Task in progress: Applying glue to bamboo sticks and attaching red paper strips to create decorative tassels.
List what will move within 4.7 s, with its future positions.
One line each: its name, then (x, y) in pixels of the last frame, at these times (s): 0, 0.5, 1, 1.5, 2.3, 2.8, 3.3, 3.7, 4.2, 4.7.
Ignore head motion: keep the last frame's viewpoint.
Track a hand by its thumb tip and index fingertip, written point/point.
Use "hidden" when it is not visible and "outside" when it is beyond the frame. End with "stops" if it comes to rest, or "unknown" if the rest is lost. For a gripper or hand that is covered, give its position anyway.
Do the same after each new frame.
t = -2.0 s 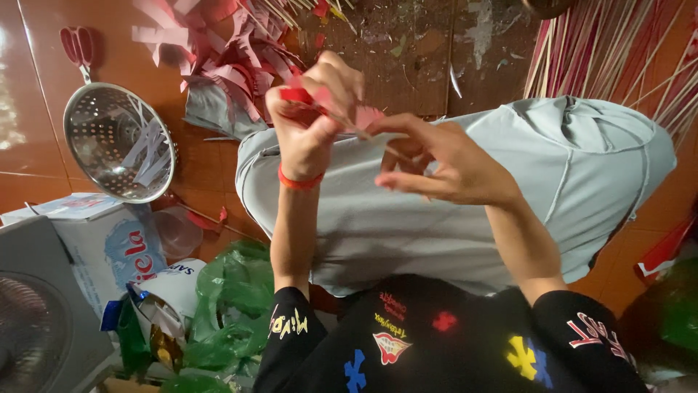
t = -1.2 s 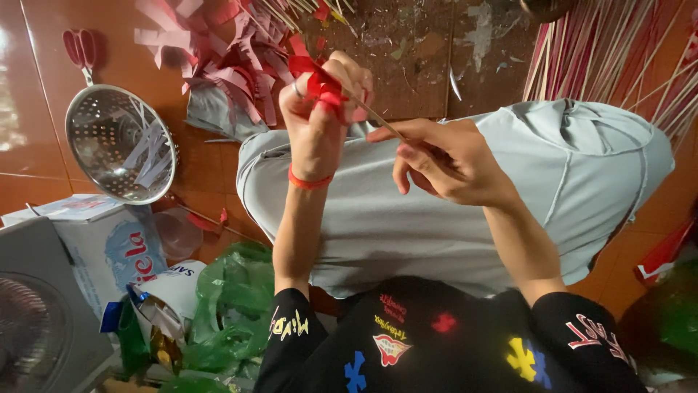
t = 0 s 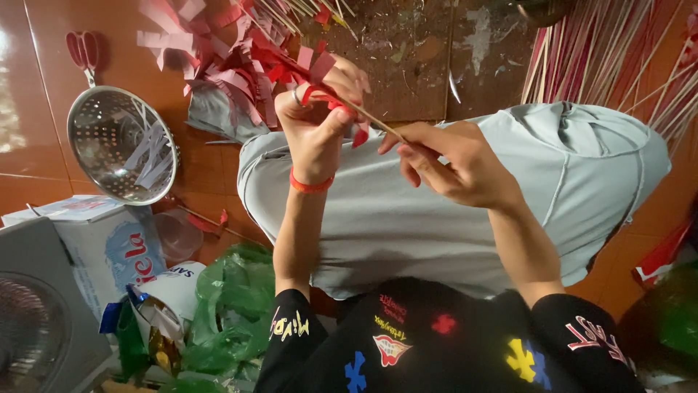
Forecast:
bamboo stick with red paper fringe: (340, 99) (342, 102) (329, 90) (327, 86) (334, 85) (329, 81) (334, 86) (338, 74) (345, 85) (341, 80)
left hand: (347, 111)/(352, 106) (350, 120)/(360, 111) (326, 89)/(331, 84) (316, 81)/(323, 67) (338, 92)/(342, 86) (327, 81)/(328, 78) (338, 89)/(337, 88) (337, 78)/(334, 74) (294, 91)/(334, 79) (341, 89)/(350, 90)
right hand: (399, 148)/(385, 146) (404, 148)/(376, 154) (393, 148)/(378, 117) (391, 142)/(373, 118) (394, 156)/(367, 134) (399, 143)/(374, 112) (390, 158)/(362, 121) (396, 137)/(382, 97) (402, 133)/(367, 116) (405, 130)/(365, 145)

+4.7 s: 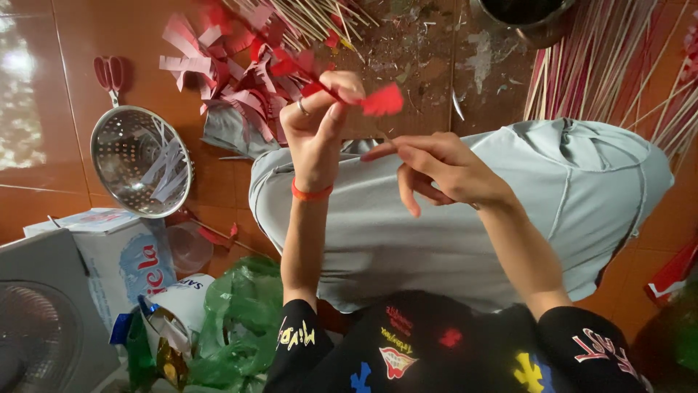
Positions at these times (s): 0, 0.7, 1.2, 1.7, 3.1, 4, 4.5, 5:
bamboo stick with red paper fringe: (347, 100) (348, 96) (357, 93) (363, 85) (363, 91) (355, 89) (361, 84) (362, 87)
left hand: (347, 108)/(355, 109) (342, 94)/(353, 93) (357, 100)/(372, 101) (353, 93)/(366, 96) (360, 92)/(353, 84) (357, 97)/(348, 72) (362, 90)/(355, 68) (368, 96)/(361, 66)
right hand: (405, 146)/(368, 160) (398, 148)/(384, 119) (409, 141)/(376, 134) (401, 142)/(389, 108) unknown

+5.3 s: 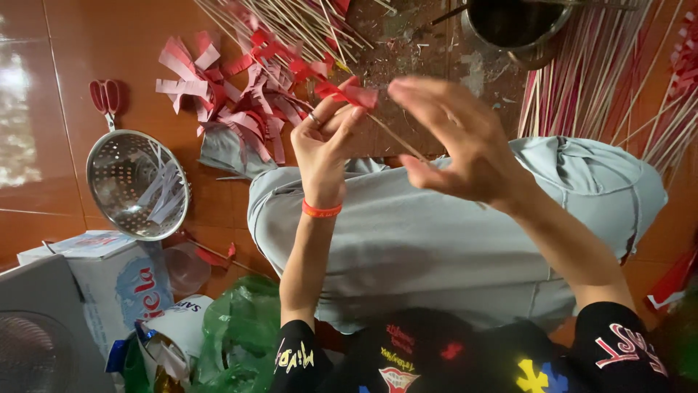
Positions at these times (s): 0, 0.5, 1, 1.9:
bamboo stick with red paper fringe: (358, 105) (358, 105) (349, 111) (377, 93)
left hand: (361, 113)/(353, 84) (350, 107)/(340, 78) (349, 109)/(337, 68) (360, 127)/(352, 65)
right hand: (403, 155)/(394, 94) (396, 152)/(412, 80) (399, 152)/(409, 60) (440, 128)/(440, 51)

